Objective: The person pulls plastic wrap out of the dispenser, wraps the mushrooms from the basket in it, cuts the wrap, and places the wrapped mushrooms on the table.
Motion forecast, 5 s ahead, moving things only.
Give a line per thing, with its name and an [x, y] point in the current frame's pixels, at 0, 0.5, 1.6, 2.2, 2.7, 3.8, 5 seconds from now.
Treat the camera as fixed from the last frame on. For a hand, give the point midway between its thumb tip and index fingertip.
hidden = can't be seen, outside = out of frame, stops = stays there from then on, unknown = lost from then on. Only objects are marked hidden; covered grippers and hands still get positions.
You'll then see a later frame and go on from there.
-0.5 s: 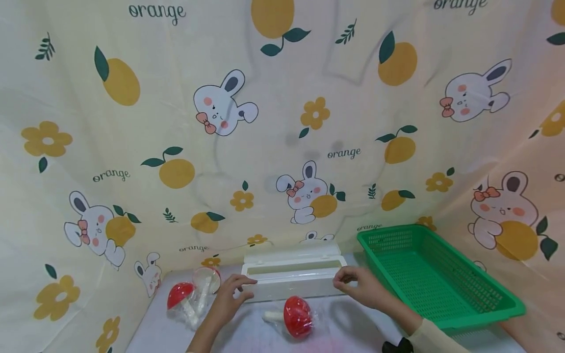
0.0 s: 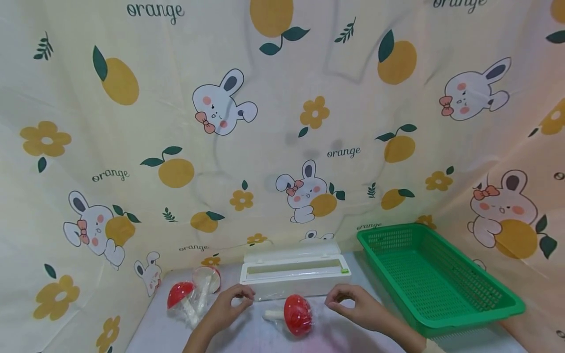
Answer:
left hand: [259, 300] [268, 311] [286, 315] [286, 311] [286, 307] [292, 311] [291, 310]
right hand: [332, 305] [323, 313] [317, 311] [317, 302] [317, 305] [319, 292] [316, 302]

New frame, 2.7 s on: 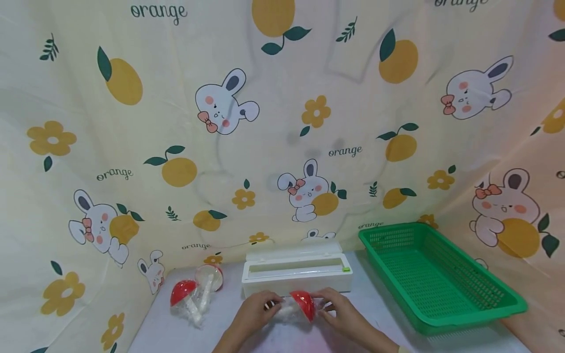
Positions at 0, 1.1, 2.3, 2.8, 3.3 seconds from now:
right hand: [318, 303] [320, 290] [317, 300] [319, 303] unknown

